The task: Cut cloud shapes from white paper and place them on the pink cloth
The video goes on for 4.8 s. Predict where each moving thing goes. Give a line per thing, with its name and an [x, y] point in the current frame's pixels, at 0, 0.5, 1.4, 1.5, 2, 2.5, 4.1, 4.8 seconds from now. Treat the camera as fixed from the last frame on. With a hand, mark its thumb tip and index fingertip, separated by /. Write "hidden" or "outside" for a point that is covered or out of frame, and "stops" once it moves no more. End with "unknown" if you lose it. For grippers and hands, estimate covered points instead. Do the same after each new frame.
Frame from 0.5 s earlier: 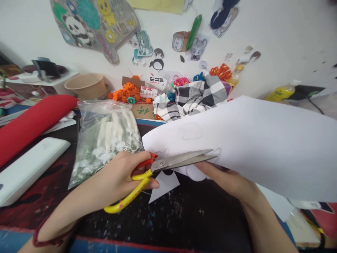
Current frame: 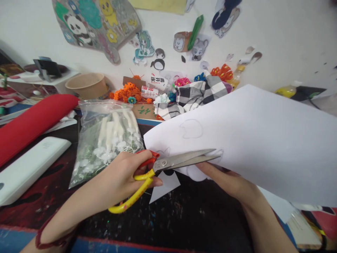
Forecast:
scissors with red and yellow handles: [160, 165] [160, 165] [159, 168] [159, 168] [159, 170] [147, 149] hidden [153, 158]
white paper sheet with pencil outlines: [247, 141] [247, 142] [248, 147] [249, 147] [249, 150] [254, 127] [227, 128] [236, 130]
left hand: [159, 179]/[149, 172] [159, 177]/[147, 172] [157, 182]/[145, 177] [157, 183]/[145, 177] [157, 184]/[144, 179] [146, 170]/[144, 153] unknown

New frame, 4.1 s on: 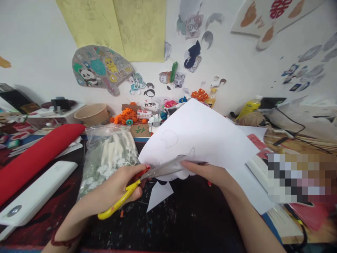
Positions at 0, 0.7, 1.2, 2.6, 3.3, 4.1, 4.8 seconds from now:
scissors with red and yellow handles: hidden [146, 167] [144, 152] [153, 184] [155, 182] stops
white paper sheet with pencil outlines: [197, 139] [203, 140] [198, 146] [201, 144] [191, 138] [194, 139] [196, 142]
right hand: [184, 162]/[187, 139] [188, 152]/[191, 134] [178, 157]/[176, 146] [186, 153]/[193, 146] [186, 149]/[189, 139] [186, 150]/[194, 134] [190, 151]/[200, 137]

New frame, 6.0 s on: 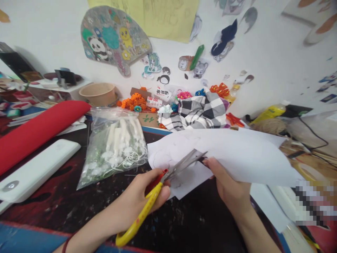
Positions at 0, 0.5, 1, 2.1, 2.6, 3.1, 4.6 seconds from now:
scissors with red and yellow handles: [166, 176] [137, 174] [177, 150] [156, 148] [165, 175] [164, 180] [166, 168]
white paper sheet with pencil outlines: [221, 153] [218, 146] [224, 148] [201, 179] [235, 139] [216, 146] [227, 156]
left hand: [173, 188]/[172, 188] [156, 182]/[152, 174] [202, 167]/[186, 160] [157, 158]/[144, 149] [172, 191]/[161, 189] [167, 194]/[156, 193] [170, 184]/[158, 177]
right hand: [209, 160]/[210, 158] [221, 155]/[220, 162] [223, 155]/[223, 167] [220, 155]/[218, 157] [222, 152]/[219, 151] [224, 147]/[217, 138] [208, 156]/[201, 152]

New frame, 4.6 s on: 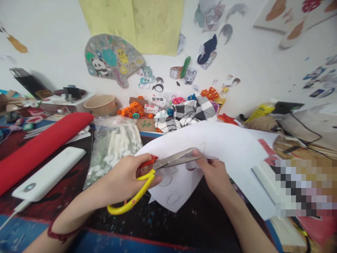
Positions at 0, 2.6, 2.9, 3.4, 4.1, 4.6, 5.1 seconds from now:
scissors with red and yellow handles: [157, 165] [167, 176] [167, 174] [170, 168] [171, 161] [172, 164] [172, 165]
white paper sheet with pencil outlines: [208, 151] [274, 146] [268, 139] [261, 140] [240, 136] [226, 130] [224, 137]
left hand: [160, 178]/[151, 173] [171, 185]/[162, 186] [171, 184]/[162, 184] [176, 179]/[166, 175] [177, 173]/[166, 167] [178, 174]/[166, 169] [176, 174]/[164, 171]
right hand: [191, 152]/[188, 150] [204, 154]/[205, 144] [206, 152]/[204, 143] [209, 149]/[199, 153] [192, 155]/[188, 168] [187, 157]/[190, 168] [190, 161]/[186, 152]

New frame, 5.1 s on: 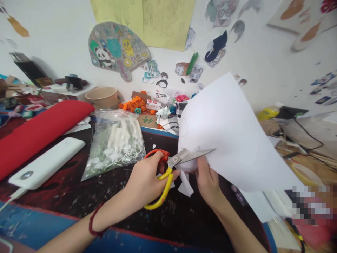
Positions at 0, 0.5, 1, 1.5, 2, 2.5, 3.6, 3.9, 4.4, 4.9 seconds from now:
white paper sheet with pencil outlines: [229, 137] [213, 134] [217, 141] [210, 132] [212, 130] [216, 132] [213, 140] [214, 150] [233, 165] [219, 141]
left hand: [177, 171]/[164, 167] [174, 169]/[162, 164] [172, 175]/[165, 163] [174, 179]/[163, 162] [174, 179]/[161, 162] [172, 176]/[161, 163] [171, 177]/[164, 167] [172, 175]/[164, 168] [173, 177]/[164, 171] [174, 181]/[161, 171]
right hand: [193, 159]/[188, 150] [190, 154]/[198, 171] [192, 153]/[195, 165] [193, 153]/[200, 140] [194, 154]/[193, 151] [192, 156]/[195, 165] [192, 156]/[200, 144] [188, 158]/[192, 152] [187, 165]/[196, 153] [187, 162]/[189, 150]

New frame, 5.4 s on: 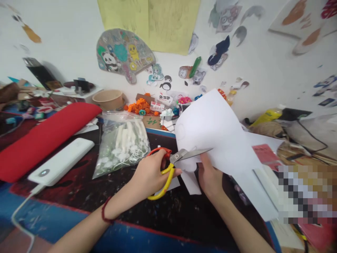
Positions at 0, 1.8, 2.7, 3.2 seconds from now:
scissors with red and yellow handles: [175, 157] [185, 139] [190, 145] [191, 146]
white paper sheet with pencil outlines: [216, 135] hidden [249, 146] [251, 149]
left hand: [178, 169]/[168, 162] [185, 151]/[175, 139] [190, 165]/[178, 145] [192, 167]/[178, 145]

